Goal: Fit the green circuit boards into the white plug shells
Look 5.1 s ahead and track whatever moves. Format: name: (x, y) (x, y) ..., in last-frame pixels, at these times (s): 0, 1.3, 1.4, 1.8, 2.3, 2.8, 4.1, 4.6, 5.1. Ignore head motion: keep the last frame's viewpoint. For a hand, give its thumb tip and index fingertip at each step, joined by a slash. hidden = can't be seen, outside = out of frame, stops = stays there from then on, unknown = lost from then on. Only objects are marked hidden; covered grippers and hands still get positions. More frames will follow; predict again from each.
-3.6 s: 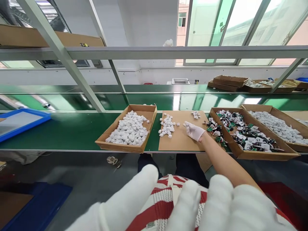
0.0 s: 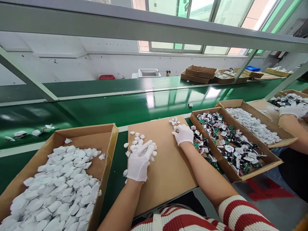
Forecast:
green circuit board with wires: hidden hidden hidden hidden (188, 135) (188, 135) hidden (169, 137) (154, 145)
left hand: (154, 144)/(152, 142) (154, 145)/(151, 141) (154, 145)/(151, 141) (155, 146)/(152, 141) (158, 147)/(159, 147) (156, 147)/(159, 148) (145, 144)/(156, 138) (156, 147)/(155, 138) (154, 144)/(153, 140)
right hand: (174, 133)/(175, 131) (175, 139)/(171, 134) (175, 136)/(171, 131) (177, 138)/(173, 136) (159, 149)/(156, 147) (154, 151)/(152, 147) (177, 134)/(180, 127) (168, 135)/(166, 130) (166, 137)/(166, 130)

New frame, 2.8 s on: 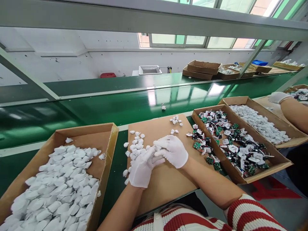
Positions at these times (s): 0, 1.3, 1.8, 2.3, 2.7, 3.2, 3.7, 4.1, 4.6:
green circuit board with wires: (190, 135) hidden (169, 137) (153, 145) (146, 147) (149, 145) (151, 144) (152, 146) (156, 145)
left hand: (156, 147)/(159, 148) (144, 145)/(156, 138) (156, 148)/(155, 137) (154, 144)/(153, 140) (144, 143)/(150, 140) (147, 144)/(149, 137) (148, 145)/(149, 135) (151, 142)/(152, 144) (158, 148)/(160, 144)
right hand: (153, 152)/(152, 147) (178, 133)/(181, 126) (168, 134)/(166, 129) (166, 137)/(166, 129) (166, 135)/(164, 134) (163, 139)/(161, 133) (164, 138)/(162, 132) (167, 136)/(166, 124) (161, 144)/(156, 141)

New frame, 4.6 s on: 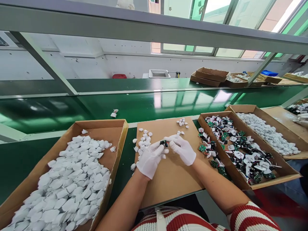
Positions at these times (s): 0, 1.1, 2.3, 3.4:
green circuit board with wires: (164, 143) (155, 137) (163, 146) (164, 147)
left hand: (166, 145)/(167, 142) (157, 143)/(156, 137) (164, 147)/(166, 142) (166, 146)/(168, 147)
right hand: (169, 142)/(164, 139) (173, 134)/(170, 132) (166, 150)/(164, 146) (166, 150)/(163, 143)

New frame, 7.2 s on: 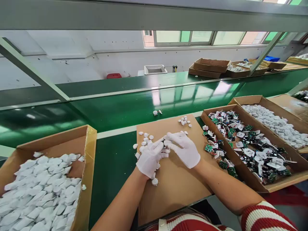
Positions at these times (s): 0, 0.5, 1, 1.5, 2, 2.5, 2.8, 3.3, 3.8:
green circuit board with wires: (164, 144) (166, 146) (164, 144) (163, 147) (164, 148) (165, 149) (166, 152) (163, 151) (165, 147)
white plug shell: (167, 143) (170, 147) (168, 145) (164, 142) (167, 146) (169, 148) (170, 152) (166, 149) (168, 147)
left hand: (165, 142)/(168, 142) (167, 151)/(164, 142) (166, 148)/(164, 140) (161, 142)/(165, 141) (165, 147)/(168, 145) (167, 148)/(170, 148) (167, 150)/(170, 153) (164, 146)/(168, 147) (167, 147)/(173, 144)
right hand: (168, 143)/(163, 136) (168, 148)/(168, 144) (169, 147)/(165, 143) (181, 142)/(172, 139) (172, 146)/(167, 142) (168, 147)/(166, 141) (169, 154)/(163, 142) (162, 161)/(160, 139) (166, 149)/(163, 143)

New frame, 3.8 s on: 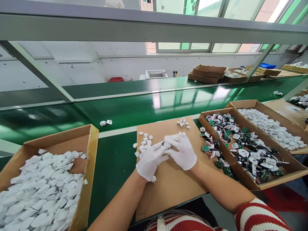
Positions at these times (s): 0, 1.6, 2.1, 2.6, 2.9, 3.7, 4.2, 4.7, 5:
green circuit board with wires: (163, 145) (164, 148) (161, 149) (163, 147) (164, 149) (166, 151) (162, 150) stops
left hand: (166, 145)/(171, 143) (165, 142)/(167, 147) (173, 152)/(168, 154) (164, 144)/(170, 148) (163, 144)/(169, 147) (164, 146)/(165, 147) (160, 143)/(164, 146) (162, 144)/(164, 147) (162, 143)/(164, 146)
right hand: (165, 147)/(161, 142) (161, 150)/(162, 139) (165, 149)/(161, 146) (163, 150)/(163, 143) (160, 156)/(162, 137) (166, 145)/(160, 143) (163, 155)/(165, 131) (162, 157)/(160, 143) (165, 150)/(161, 144)

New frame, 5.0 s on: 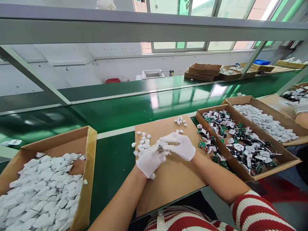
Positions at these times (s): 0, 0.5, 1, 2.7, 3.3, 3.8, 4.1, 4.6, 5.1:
right hand: (162, 147)/(159, 142) (164, 146)/(162, 136) (162, 149)/(163, 134) (162, 163)/(159, 136) (160, 155)/(159, 137) (155, 166)/(159, 135) (153, 167)/(156, 138) (154, 163)/(165, 131) unknown

